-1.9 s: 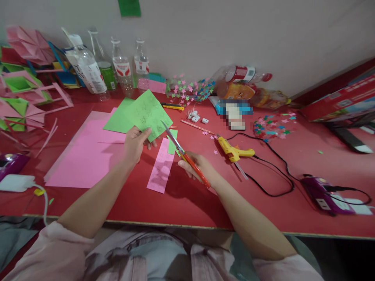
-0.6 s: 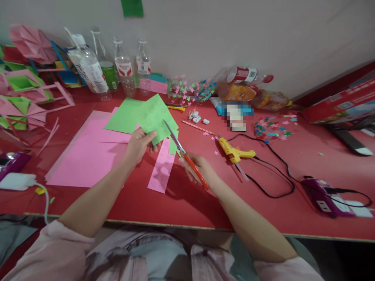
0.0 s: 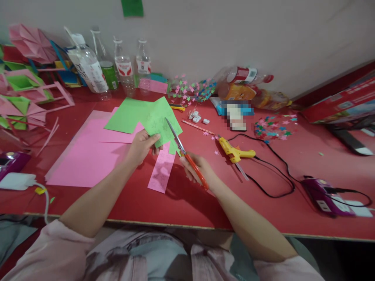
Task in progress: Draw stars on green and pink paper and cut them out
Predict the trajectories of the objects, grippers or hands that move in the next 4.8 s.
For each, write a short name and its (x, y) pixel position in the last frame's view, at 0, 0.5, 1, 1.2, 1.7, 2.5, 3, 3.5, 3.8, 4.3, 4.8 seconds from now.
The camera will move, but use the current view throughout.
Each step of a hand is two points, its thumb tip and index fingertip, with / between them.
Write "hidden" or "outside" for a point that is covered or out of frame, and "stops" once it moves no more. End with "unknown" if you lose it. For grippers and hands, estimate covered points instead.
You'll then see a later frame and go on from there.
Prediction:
red and yellow handled scissors: (185, 153) (185, 152) (185, 152) (185, 153) (185, 153) (186, 152) (186, 152) (189, 147) (198, 144) (188, 149) (183, 157)
green paper with drawn stars: (161, 121) (164, 125) (164, 126) (163, 127) (165, 132) (167, 136) (168, 140) (173, 146) (177, 143) (153, 117) (143, 114)
left hand: (163, 134)/(160, 142) (167, 137)/(162, 143) (167, 136)/(164, 141) (155, 126)/(155, 129) (158, 130)/(160, 133) (162, 133)/(165, 134) (164, 136)/(167, 137) (172, 140)/(170, 144) (179, 150)/(173, 152) (157, 127)/(151, 133) (149, 123)/(144, 129)
right hand: (177, 157)/(187, 166) (177, 155)/(186, 165) (177, 156)/(187, 164) (177, 156)/(187, 166) (179, 156)/(186, 166) (178, 154)/(185, 166) (179, 154)/(184, 165) (179, 157)/(186, 162) (185, 154)/(189, 158) (180, 155)/(188, 160) (174, 165)/(187, 167)

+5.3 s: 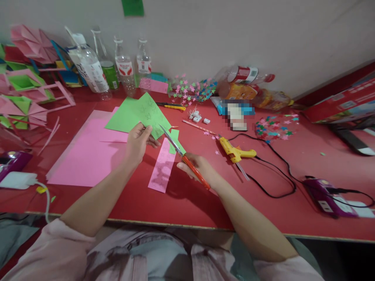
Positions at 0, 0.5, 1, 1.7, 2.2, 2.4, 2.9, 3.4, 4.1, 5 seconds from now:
green paper with drawn stars: (149, 116) (150, 115) (149, 115) (153, 118) (157, 120) (157, 120) (159, 122) (159, 122) (161, 128) (161, 132)
left hand: (154, 124)/(149, 132) (154, 125)/(147, 133) (154, 126)/(148, 133) (156, 128)/(153, 134) (160, 129)/(156, 135) (160, 129)/(155, 136) (162, 132)/(159, 137) (165, 131)/(158, 138) (160, 129)/(157, 137) (157, 128)/(155, 135)

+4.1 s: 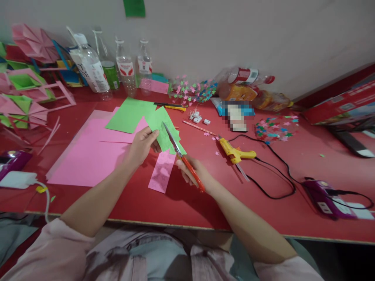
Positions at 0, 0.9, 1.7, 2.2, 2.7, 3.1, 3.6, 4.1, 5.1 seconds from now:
red and yellow handled scissors: (182, 156) (181, 156) (182, 156) (182, 156) (181, 154) (190, 148) (197, 141) (192, 139) (175, 148)
green paper with drawn stars: (161, 128) (162, 133) (164, 137) (167, 140) (169, 145) (178, 152) (191, 148) (190, 148) (194, 142)
left hand: (160, 130)/(157, 138) (157, 129)/(155, 136) (162, 131)/(159, 138) (163, 134)/(162, 140) (167, 137)/(165, 142) (178, 145)/(172, 149) (168, 159)/(162, 146) (172, 165)/(169, 146) (168, 162)/(166, 150)
right hand: (173, 162)/(183, 168) (173, 163)/(183, 168) (174, 160)/(183, 168) (175, 159)/(182, 168) (175, 157)/(181, 167) (179, 159)/(184, 161) (193, 153)/(196, 153) (190, 150)/(194, 150) (180, 157)/(180, 148)

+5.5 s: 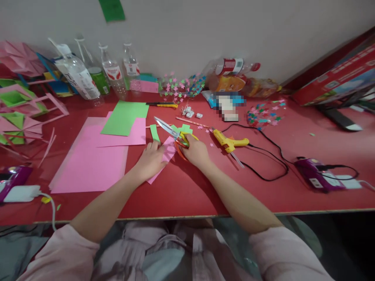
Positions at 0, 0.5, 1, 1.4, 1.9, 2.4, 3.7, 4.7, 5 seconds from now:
red and yellow handled scissors: (177, 137) (181, 132) (171, 138) (184, 136) (183, 133) (191, 139) (183, 146) stops
pink paper strip with drawn stars: (162, 158) (161, 159) (159, 164) (162, 163) (162, 160) (148, 133) (151, 135) stops
narrow green paper offcut: (155, 133) (155, 133) (163, 136) (163, 143) stops
left hand: (166, 159)/(166, 149) (164, 161)/(167, 150) (170, 157)/(165, 141) (167, 162)/(164, 153) (169, 156)/(165, 152) (148, 130)/(145, 132) (151, 133)/(149, 134) (151, 134)/(147, 137) (152, 134)/(146, 139)
right hand: (180, 144)/(181, 138) (181, 141)/(182, 137) (176, 148)/(178, 145) (177, 145)/(183, 143) (179, 147)/(183, 141) (184, 148)/(193, 147) (180, 154)/(188, 156) stops

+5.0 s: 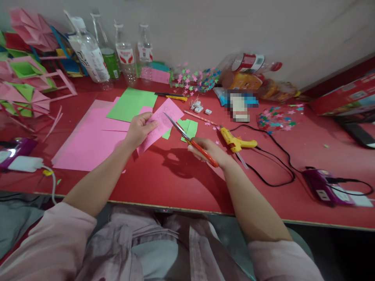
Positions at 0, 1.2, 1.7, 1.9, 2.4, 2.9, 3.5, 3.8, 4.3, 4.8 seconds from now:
red and yellow handled scissors: (189, 140) (188, 141) (186, 141) (187, 141) (187, 141) (188, 140) (205, 125) (196, 132) (193, 136) (194, 137)
pink paper strip with drawn stars: (159, 124) (161, 127) (161, 131) (161, 131) (161, 131) (158, 135) (173, 143) (159, 121) stops
left hand: (159, 123)/(152, 126) (162, 127)/(159, 127) (163, 129)/(160, 129) (163, 129)/(161, 128) (163, 129)/(161, 128) (164, 129)/(163, 129) (174, 144)/(173, 143) (161, 124)/(161, 122) (159, 121)/(158, 120) (159, 123)/(158, 124)
right hand: (184, 149)/(195, 151) (182, 148)/(191, 152) (180, 147)/(192, 152) (181, 147)/(191, 152) (181, 147)/(188, 152) (181, 146)/(191, 149) (191, 133)/(197, 137) (187, 140)/(201, 141) (186, 142)/(197, 146) (188, 142)/(197, 147)

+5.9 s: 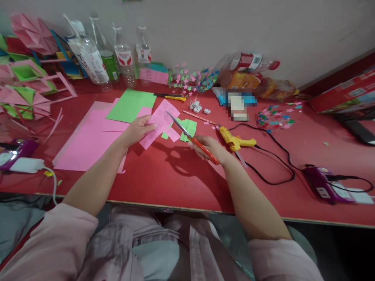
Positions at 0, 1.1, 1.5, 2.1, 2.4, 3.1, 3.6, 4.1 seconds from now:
red and yellow handled scissors: (191, 137) (191, 138) (189, 138) (189, 139) (189, 139) (191, 132) (213, 121) (192, 133)
pink paper strip with drawn stars: (159, 123) (160, 127) (161, 128) (161, 129) (161, 131) (170, 147) (179, 132) (153, 102)
left hand: (158, 126)/(157, 126) (159, 129)/(163, 127) (161, 131)/(164, 131) (161, 133)/(163, 132) (163, 134)/(164, 133) (174, 148)/(177, 144) (173, 140)/(177, 139) (152, 113)/(148, 122)
right hand: (185, 144)/(194, 149) (185, 145)/(195, 148) (184, 144)/(193, 149) (184, 145)/(193, 150) (184, 144)/(193, 149) (182, 141)/(190, 143) (196, 131)/(202, 137) (184, 141)/(194, 144)

